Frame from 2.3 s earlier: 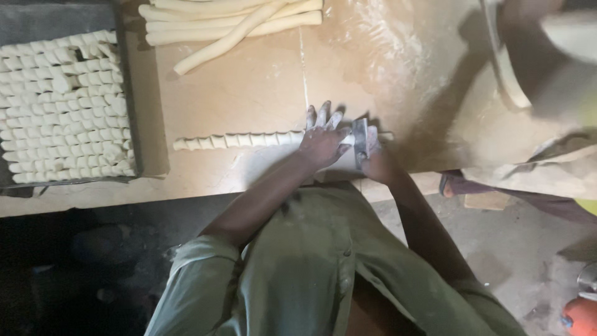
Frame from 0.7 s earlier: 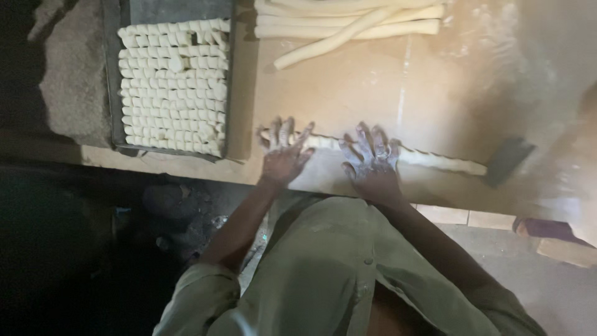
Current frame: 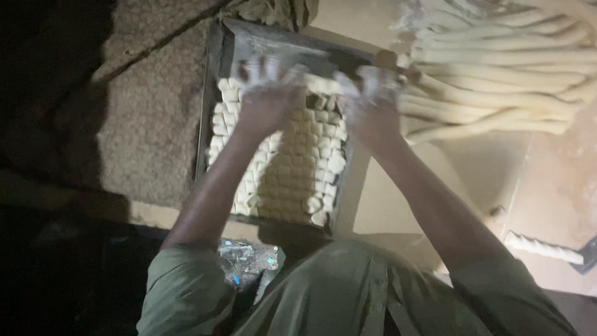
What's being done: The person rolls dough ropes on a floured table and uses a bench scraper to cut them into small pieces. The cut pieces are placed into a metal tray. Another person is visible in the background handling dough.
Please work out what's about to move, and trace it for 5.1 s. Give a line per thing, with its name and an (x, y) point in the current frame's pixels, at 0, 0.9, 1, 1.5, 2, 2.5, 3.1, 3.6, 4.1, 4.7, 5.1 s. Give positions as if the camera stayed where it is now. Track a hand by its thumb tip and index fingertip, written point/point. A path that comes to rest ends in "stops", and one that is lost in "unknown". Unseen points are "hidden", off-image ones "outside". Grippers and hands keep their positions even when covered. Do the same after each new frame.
metal bench scraper: (587, 255) (587, 255) (587, 255) (587, 255) (587, 255) (587, 255) (587, 255) (587, 255) (587, 255) (587, 255) (566, 165)
segmented dough rope: (319, 85) (269, 56) stops
dough rope: hidden hidden hidden hidden hidden hidden (436, 123) (407, 168) (410, 183) (422, 150) (396, 171)
dough rope: (490, 119) (490, 119) (490, 119) (490, 119) (490, 119) (490, 119) (524, 116) (469, 133) (510, 124) stops
short row of cut dough pieces: (545, 248) (545, 248) (545, 248) (505, 227) (350, 110) (259, 39) stops
left hand: (296, 94)/(303, 66) (411, 188)/(421, 158) (438, 204)/(451, 175) (444, 213)/(462, 193) (329, 118)/(338, 100) (302, 117)/(306, 101) (404, 143)/(409, 112) (358, 188)/(359, 169) (359, 178)/(363, 154) (407, 172)/(414, 143) (421, 196)/(433, 169)
right hand: (344, 103)/(346, 80) (403, 213)/(405, 202) (435, 226)/(438, 214) (486, 219)/(485, 205) (368, 117)/(366, 108) (416, 64)/(432, 41) (501, 209)/(543, 199) (490, 8)/outside outside (450, 188)/(459, 167) (499, 176)/(524, 161)

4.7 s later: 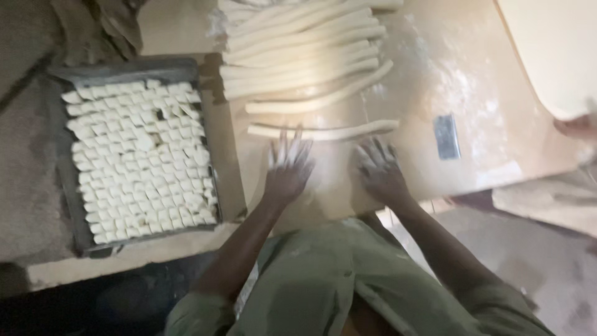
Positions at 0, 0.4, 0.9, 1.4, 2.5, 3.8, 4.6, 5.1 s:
metal bench scraper: (447, 137) (429, 109) (412, 98) (412, 98) (412, 98) (412, 98) (412, 98) (387, 151)
dough rope: (323, 134) (309, 161) (289, 147) (314, 153) (327, 150) (326, 168) (326, 187) (350, 173)
left hand: (315, 159)/(309, 130) (339, 176)/(339, 149) (321, 134)/(317, 106) (323, 144)/(324, 117) (297, 148)/(299, 125) (318, 166)/(305, 145) (326, 211)/(315, 183) (282, 183)/(284, 166)
right hand: (362, 161)/(363, 140) (404, 137)/(418, 117) (361, 159)/(366, 137) (329, 127)/(340, 100) (356, 135)/(365, 113) (357, 162)/(371, 133) (380, 165)/(396, 146) (381, 143)/(382, 133)

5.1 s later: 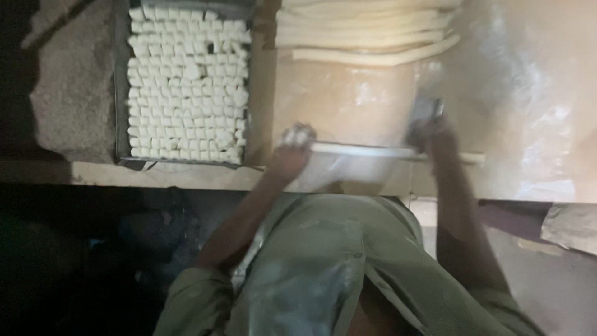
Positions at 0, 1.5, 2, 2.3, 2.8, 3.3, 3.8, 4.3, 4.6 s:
metal bench scraper: (426, 117) (352, 139) (362, 134) (372, 137) (393, 141) (405, 146) (416, 146) (445, 130) (462, 134)
dough rope: (378, 152) (378, 145) (357, 139) (357, 141) (352, 141) (328, 141) (328, 138) (327, 139) (345, 144)
left hand: (308, 149)/(313, 133) (337, 156)/(337, 132) (342, 152)/(344, 129) (350, 152)/(351, 128) (361, 155)/(364, 130) (371, 157)/(375, 138) (386, 158)/(392, 138) (396, 156)/(401, 135) (368, 142)/(372, 126)
right hand: (415, 128)/(418, 118) (359, 156)/(361, 128) (366, 157)/(371, 128) (374, 157)/(375, 133) (384, 158)/(390, 143) (389, 165)/(392, 155) (406, 165)/(409, 157) (436, 148)/(445, 149) (429, 157)/(430, 145)

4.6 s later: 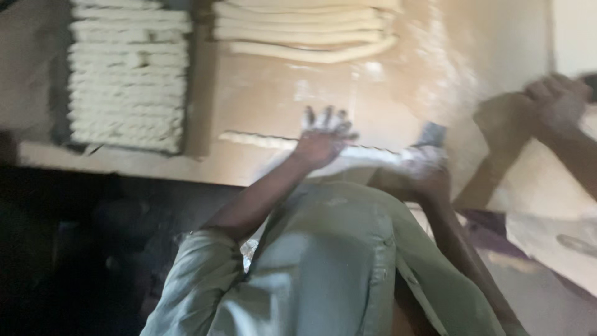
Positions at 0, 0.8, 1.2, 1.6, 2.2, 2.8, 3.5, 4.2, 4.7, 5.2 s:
metal bench scraper: (431, 138) (399, 130) (399, 130) (399, 130) (399, 130) (399, 130) (399, 130) (381, 121) (424, 100) (424, 100)
dough rope: (322, 146) (294, 128) (205, 46) (201, 38) hidden hidden (108, 46) hidden hidden hidden
dough rope: (315, 57) (315, 57) (315, 57) (315, 57) (315, 57) (315, 57) (264, 90) (243, 131) (243, 110) (266, 135)
short row of cut dough pieces: hidden (334, 131) (334, 131) (334, 131) (363, 138) (266, 120) (159, 52) hidden hidden hidden
left hand: (348, 143)/(352, 126) (296, 133)/(298, 114) (201, 63)/(202, 42) (212, 72)/(203, 41) (350, 171)/(358, 145) (278, 127)/(275, 108) (202, 109)/(198, 89) (251, 163)/(241, 135) (286, 104)/(282, 79) (300, 177)/(303, 153)
right hand: (407, 159)/(408, 146) (323, 146)/(330, 132) (250, 75)/(251, 58) (288, 126)/(295, 103) (370, 168)/(377, 155) (405, 128)/(410, 118) (327, 102)/(332, 86) (373, 146)/(385, 125) (306, 91)/(320, 66) (324, 166)/(337, 146)

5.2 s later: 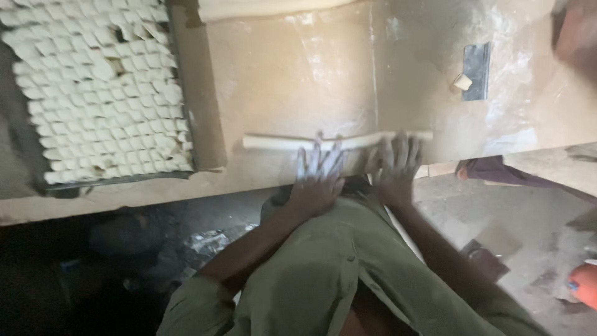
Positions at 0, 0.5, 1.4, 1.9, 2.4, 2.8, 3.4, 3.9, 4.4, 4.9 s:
metal bench scraper: (476, 72) (476, 72) (476, 72) (476, 72) (476, 72) (502, 107) (268, 223) (216, 203) (269, 191) (302, 184)
dough rope: (338, 144) (351, 106) (395, 115) (408, 108) (388, 144) (352, 162) (322, 187) (291, 197) (311, 191) (314, 187)
left hand: (341, 170)/(343, 145) (316, 76)/(312, 46) (289, 142)/(286, 114) (272, 80)/(244, 58) (271, 171)/(249, 146) (302, 164)/(294, 137) (258, 155)/(252, 133) (278, 158)/(275, 139) (300, 158)/(296, 137) (315, 157)/(312, 133)
right hand: (365, 155)/(377, 132) (367, 62)/(384, 34) (411, 122)/(423, 98) (408, 80)/(432, 58) (393, 170)/(404, 144) (465, 103)/(490, 94) (320, 178)/(315, 162) (302, 164)/(299, 133) (325, 159)/(325, 126) (339, 155)/(334, 125)

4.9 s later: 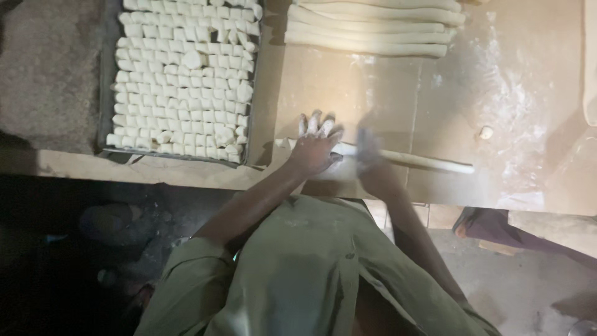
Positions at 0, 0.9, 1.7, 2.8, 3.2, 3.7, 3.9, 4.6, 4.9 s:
metal bench scraper: (365, 149) (399, 149) (411, 150) (434, 150) (462, 146) (495, 155) stops
dough rope: (375, 153) (373, 144) (358, 133) (364, 138) (373, 143) (359, 150) (340, 123) (120, 131) (130, 126)
left hand: (339, 158)/(339, 135) (362, 154)/(365, 133) (378, 159)/(383, 139) (403, 161)/(407, 138) (311, 118)/(300, 101) (318, 147)/(320, 121) (334, 128)/(339, 104) (189, 144)/(181, 119) (267, 137)/(265, 125)
right hand: (361, 159)/(362, 131) (382, 162)/(389, 145) (396, 171)/(402, 153) (417, 164)/(433, 141) (437, 153)/(455, 135) (348, 157)/(354, 132) (364, 132)/(367, 115) (253, 151)/(254, 122) (293, 168)/(293, 146)

